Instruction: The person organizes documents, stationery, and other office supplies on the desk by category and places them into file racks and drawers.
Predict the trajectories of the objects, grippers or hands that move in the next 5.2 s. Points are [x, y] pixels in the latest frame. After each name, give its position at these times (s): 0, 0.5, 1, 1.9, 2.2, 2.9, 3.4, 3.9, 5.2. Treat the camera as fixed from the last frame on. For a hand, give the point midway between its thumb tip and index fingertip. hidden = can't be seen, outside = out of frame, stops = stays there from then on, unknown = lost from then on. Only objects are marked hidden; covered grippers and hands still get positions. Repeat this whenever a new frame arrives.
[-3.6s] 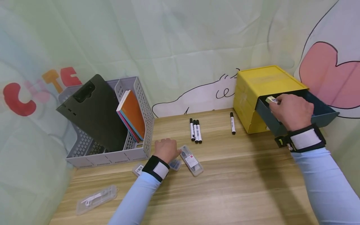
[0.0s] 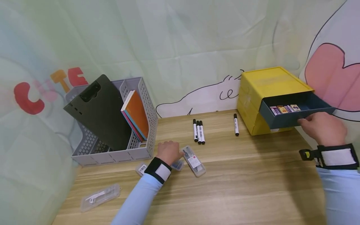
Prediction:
dark blue drawer: [296, 111] [290, 105] [287, 101] stops
yellow drawer: [265, 121] [265, 121] [265, 121] [265, 121] [275, 118] [287, 126] stops
left hand: [173, 153] [172, 154] [172, 155] [171, 155] [172, 154] [172, 155] [172, 155] [172, 152] [185, 139]
right hand: [298, 123] [284, 114] [279, 110] [272, 119] [273, 122] [287, 138] [292, 142] [286, 128] [222, 140]

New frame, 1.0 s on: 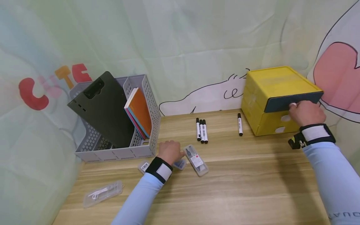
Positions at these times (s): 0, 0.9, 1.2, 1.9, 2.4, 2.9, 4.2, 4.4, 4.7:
yellow drawer: [280, 117] [280, 117] [283, 120] [295, 128] stops
left hand: [174, 153] [174, 154] [174, 153] [175, 154] [175, 154] [175, 151] [188, 138] stops
right hand: [285, 111] [278, 120] [279, 123] [293, 139] [298, 144] [292, 129] [225, 140] stops

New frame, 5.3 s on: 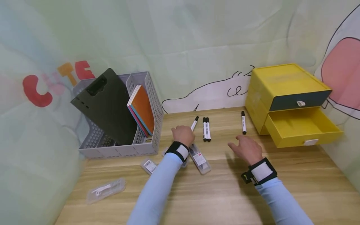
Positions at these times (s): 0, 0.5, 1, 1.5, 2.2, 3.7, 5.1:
white marker with black cap: [193, 126] [218, 132] [225, 133] [237, 129] [266, 122] hidden hidden
left hand: [184, 135] [203, 145] [215, 152] [194, 147] [177, 147] [177, 147] [185, 143]
right hand: [226, 141] [216, 136] [218, 137] [230, 132] [259, 130] [274, 132] [239, 135]

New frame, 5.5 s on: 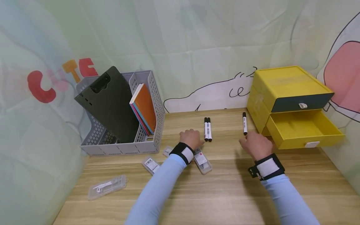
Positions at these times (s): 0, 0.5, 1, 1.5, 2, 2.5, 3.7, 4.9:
white marker with black cap: [206, 129] [206, 129] [204, 126] [198, 126] [214, 129] [234, 134] [248, 127] [284, 121]
left hand: [194, 140] [197, 136] [194, 135] [191, 137] [202, 142] [223, 148] [189, 145] [188, 146]
right hand: [237, 143] [235, 144] [235, 145] [233, 145] [229, 143] [226, 142] [243, 137] [279, 129]

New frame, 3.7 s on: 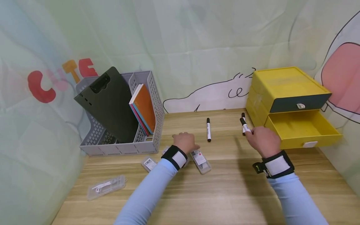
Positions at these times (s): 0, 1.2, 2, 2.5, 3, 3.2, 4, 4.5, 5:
white marker with black cap: [246, 128] [282, 121] hidden hidden hidden hidden hidden hidden hidden
left hand: [189, 146] [187, 146] [187, 146] [189, 145] [190, 144] [192, 143] [201, 141] [199, 139] [201, 143]
right hand: [242, 137] [277, 129] [275, 132] [271, 129] [253, 125] [245, 131] [236, 144] stops

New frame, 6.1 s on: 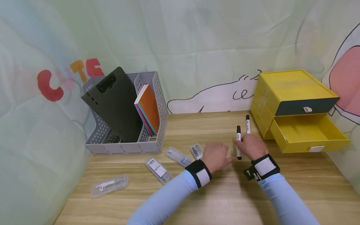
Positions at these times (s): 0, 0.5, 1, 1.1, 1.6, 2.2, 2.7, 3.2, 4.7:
white marker with black cap: [239, 142] [247, 132] [269, 128] [276, 127] [288, 126] [285, 123] [282, 122] hidden [284, 131]
left hand: [220, 156] [198, 150] [193, 148] [193, 148] [191, 148] [190, 149] stops
right hand: [231, 144] [242, 140] [263, 137] [269, 137] [283, 135] [280, 130] [276, 130] [260, 123] [241, 136]

